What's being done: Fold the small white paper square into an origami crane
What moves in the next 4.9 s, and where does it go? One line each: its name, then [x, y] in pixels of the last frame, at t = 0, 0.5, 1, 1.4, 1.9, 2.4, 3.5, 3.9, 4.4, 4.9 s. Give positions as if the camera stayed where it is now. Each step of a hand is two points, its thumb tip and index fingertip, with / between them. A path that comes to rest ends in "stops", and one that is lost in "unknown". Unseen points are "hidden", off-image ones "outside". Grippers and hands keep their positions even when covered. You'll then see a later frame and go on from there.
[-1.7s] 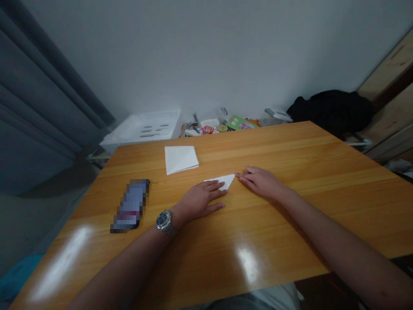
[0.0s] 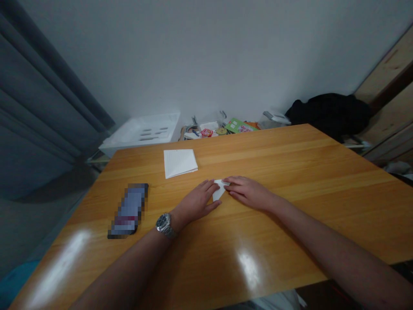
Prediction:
left hand: [221, 202]/[221, 189] [217, 198]/[221, 188] [219, 199]/[221, 191] [218, 199]/[222, 192] [220, 200]/[223, 192] [220, 197]/[222, 191] [214, 189]/[216, 187] [216, 190]/[218, 188] [214, 187]/[214, 190] [219, 192]/[221, 189]
right hand: [231, 193]/[222, 190] [231, 195]/[225, 194] [229, 195]/[225, 196] [230, 195]/[225, 195] [230, 194]/[228, 196] [229, 191]/[226, 193] [228, 195]/[223, 189] [225, 196]/[219, 188] [226, 194]/[226, 193] [226, 196]/[223, 192]

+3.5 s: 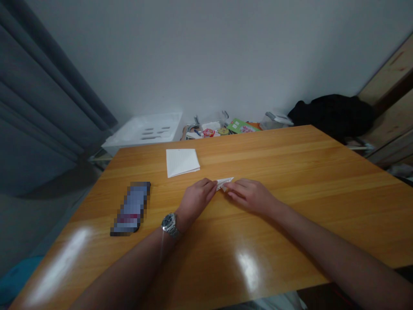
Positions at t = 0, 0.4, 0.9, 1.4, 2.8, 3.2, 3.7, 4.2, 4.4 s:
small folded white paper: [222, 184] [223, 184] [222, 188] [224, 189] [222, 195] stops

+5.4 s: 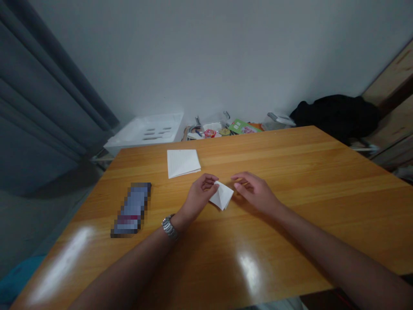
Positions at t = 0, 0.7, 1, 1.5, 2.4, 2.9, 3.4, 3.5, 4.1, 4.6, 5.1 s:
small folded white paper: [221, 195] [223, 198] [223, 198] [226, 200] [228, 205] [227, 204] [225, 201] [223, 199] [224, 202] [229, 198] [233, 200]
left hand: [219, 185]/[217, 181] [222, 185]/[219, 187] [222, 185]/[219, 188] [225, 189]/[223, 190] [227, 190]/[225, 194] [226, 191]/[225, 193] [223, 186]/[222, 190] [222, 185]/[221, 188] [225, 187]/[223, 191] [225, 189]/[223, 192] [229, 194]/[226, 197]
right hand: [236, 185]/[232, 181] [231, 194]/[227, 192] [231, 194]/[226, 190] [232, 193]/[227, 193] [229, 193]/[229, 195] [228, 193]/[229, 196] [232, 193]/[230, 196] [233, 191]/[231, 197] [231, 194]/[230, 196] [233, 191]/[232, 194] [233, 188]/[232, 190]

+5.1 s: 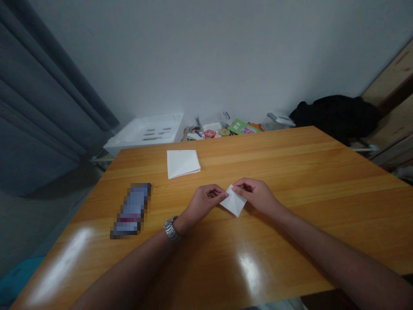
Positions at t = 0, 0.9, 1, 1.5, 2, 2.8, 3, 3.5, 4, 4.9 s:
small folded white paper: [233, 201] [230, 194] [231, 194] [233, 194] [231, 192] [227, 191] [224, 186] [225, 189] stops
left hand: [228, 195]/[226, 197] [221, 191]/[221, 192] [220, 191]/[220, 188] [228, 205]/[232, 194] [230, 204]/[231, 192] [228, 201]/[230, 193] [227, 200]/[226, 189] [223, 198]/[225, 191] stops
right hand: [233, 189]/[232, 191] [236, 187]/[234, 188] [236, 187]/[234, 188] [235, 186]/[232, 186] [234, 192]/[226, 185] [239, 192]/[232, 187] [238, 201]/[231, 195] [236, 197]/[229, 194] [235, 200]/[229, 195] [235, 195]/[233, 197]

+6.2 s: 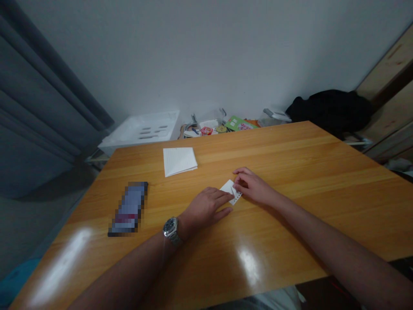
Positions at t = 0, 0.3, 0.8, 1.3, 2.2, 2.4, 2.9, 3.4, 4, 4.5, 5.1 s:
left hand: [232, 209]/[236, 200] [233, 212]/[237, 200] [232, 213]/[237, 201] [230, 211]/[236, 202] [229, 221]/[237, 204] stops

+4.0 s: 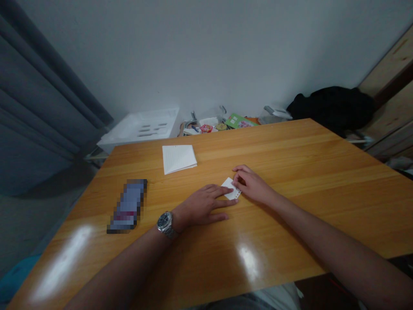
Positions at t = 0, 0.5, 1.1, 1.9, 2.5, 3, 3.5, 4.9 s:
left hand: [228, 219]/[239, 204] [228, 220]/[238, 202] [228, 219]/[238, 202] [228, 218]/[236, 201] [227, 221]/[236, 203] [228, 220]/[236, 203] [228, 220]/[237, 202] [221, 196]/[223, 193]
right hand: [235, 182]/[236, 185] [235, 181]/[236, 184] [235, 182]/[235, 183] [233, 188]/[236, 181] [236, 179]/[237, 179] [234, 189]/[238, 183] [238, 178]/[238, 180] [233, 189]/[225, 189]

